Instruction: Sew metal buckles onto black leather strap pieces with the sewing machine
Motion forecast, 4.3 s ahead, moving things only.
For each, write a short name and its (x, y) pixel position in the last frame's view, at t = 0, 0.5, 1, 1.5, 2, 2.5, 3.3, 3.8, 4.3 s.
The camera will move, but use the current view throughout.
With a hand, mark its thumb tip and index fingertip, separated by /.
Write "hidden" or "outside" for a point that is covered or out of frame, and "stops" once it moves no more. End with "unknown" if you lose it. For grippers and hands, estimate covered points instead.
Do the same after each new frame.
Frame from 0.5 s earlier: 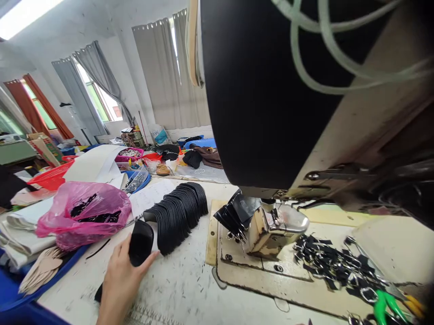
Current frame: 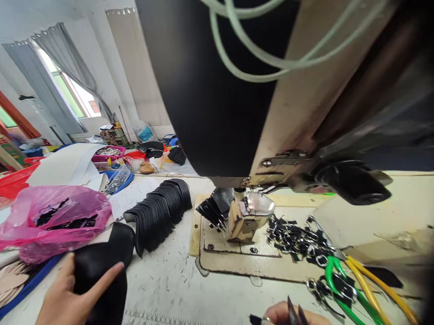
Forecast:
black leather piece: (160, 271) (233, 316) outside (241, 320) (235, 295) (230, 227) hidden hidden (233, 218)
thread snips: hidden (307, 316) (301, 312) (298, 306) (295, 286) (293, 212) hidden hidden hidden
metal buckle with black tab: hidden (273, 324) outside outside (269, 300) (257, 208) (259, 203) stops

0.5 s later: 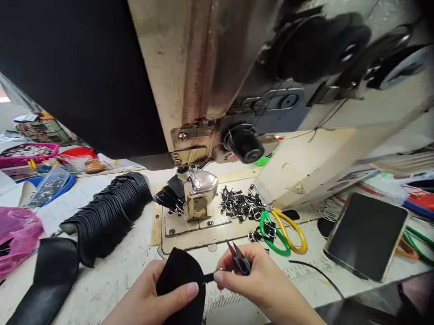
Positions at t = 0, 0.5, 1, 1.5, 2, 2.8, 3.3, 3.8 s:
black leather piece: (182, 284) (188, 290) (188, 285) (185, 266) (174, 207) hidden hidden (178, 198)
thread snips: (239, 259) (234, 258) (232, 254) (230, 240) (226, 181) hidden hidden hidden
metal buckle with black tab: (216, 275) (215, 282) (213, 279) (211, 259) (199, 183) (200, 178) stops
left hand: (200, 281)/(193, 269) (206, 285)/(205, 282) (207, 284)/(207, 280) (201, 265)/(193, 259) (194, 190)/(191, 194) unknown
right hand: (216, 276)/(220, 278) (214, 285)/(219, 282) (213, 284)/(218, 281) (208, 263)/(213, 258) (205, 182)/(217, 194) (217, 174)/(225, 190) (208, 176)/(209, 183) (198, 170)/(196, 163)

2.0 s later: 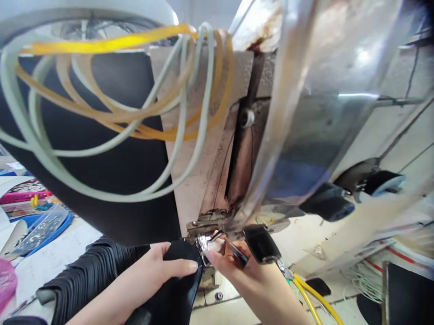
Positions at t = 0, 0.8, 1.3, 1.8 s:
black leather piece: (178, 287) hidden hidden (183, 272)
metal buckle with black tab: (206, 253) (207, 246) stops
right hand: (214, 252)/(227, 270) (225, 238)/(236, 262) (216, 244)/(217, 253) (206, 240)/(203, 226)

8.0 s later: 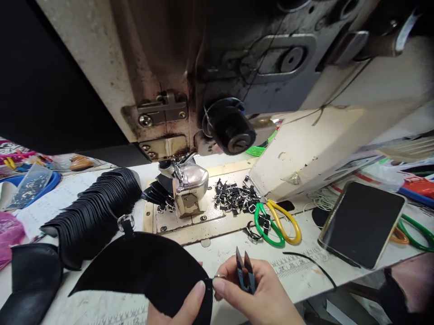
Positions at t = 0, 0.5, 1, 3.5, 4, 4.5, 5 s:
black leather piece: hidden hidden (135, 206) (157, 190) stops
thread snips: (245, 272) (240, 269) (207, 203) (257, 204) (272, 232) (264, 242) (232, 260)
metal buckle with black tab: (216, 281) (212, 277) (179, 202) hidden hidden hidden hidden
metal buckle with black tab: hidden hidden hidden hidden (254, 230) (242, 246) (214, 268)
right hand: (212, 279)/(216, 283) (207, 277)/(212, 280) (178, 204)/(178, 193) (229, 193)/(231, 182) (265, 229)/(251, 216) (241, 237)/(236, 243) (211, 257)/(201, 262)

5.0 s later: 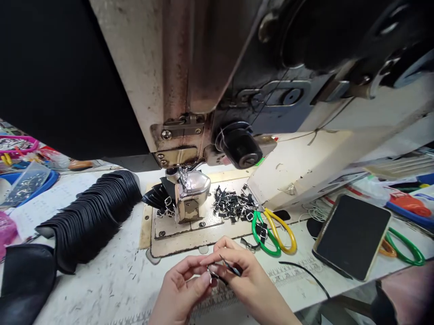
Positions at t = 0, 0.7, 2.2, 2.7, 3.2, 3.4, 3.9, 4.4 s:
black leather piece: (26, 284) (26, 284) (26, 284) (7, 296) (124, 309) (160, 307) (179, 299) (180, 296)
thread snips: (231, 266) (238, 266) hidden hidden (215, 270) (223, 268) (228, 266) (227, 260)
metal buckle with black tab: (213, 274) (205, 268) hidden hidden (188, 290) (197, 291) (207, 292) (207, 286)
left hand: (213, 273)/(210, 259) (207, 268)/(201, 273) (68, 275)/(55, 263) (13, 284)/outside (129, 284)/(132, 284) (172, 295)/(171, 292) (201, 293)/(197, 294) (205, 291)/(201, 290)
right hand: (210, 263)/(200, 268) (208, 266)/(211, 272) unknown

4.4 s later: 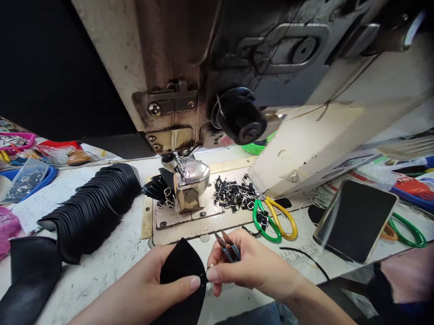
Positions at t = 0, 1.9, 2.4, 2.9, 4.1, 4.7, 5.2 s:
black leather piece: (182, 282) (168, 198) (161, 202) (152, 207) (184, 281) (184, 277) (183, 273)
thread snips: (229, 247) (199, 168) hidden hidden (214, 263) (214, 257) (246, 252)
metal buckle with black tab: (208, 273) (188, 172) (187, 170) (185, 166) (205, 256) (206, 255) (204, 241)
left hand: (207, 277)/(203, 276) (184, 170)/(183, 180) unknown
right hand: (206, 281)/(213, 272) (194, 168)/(187, 162) unknown

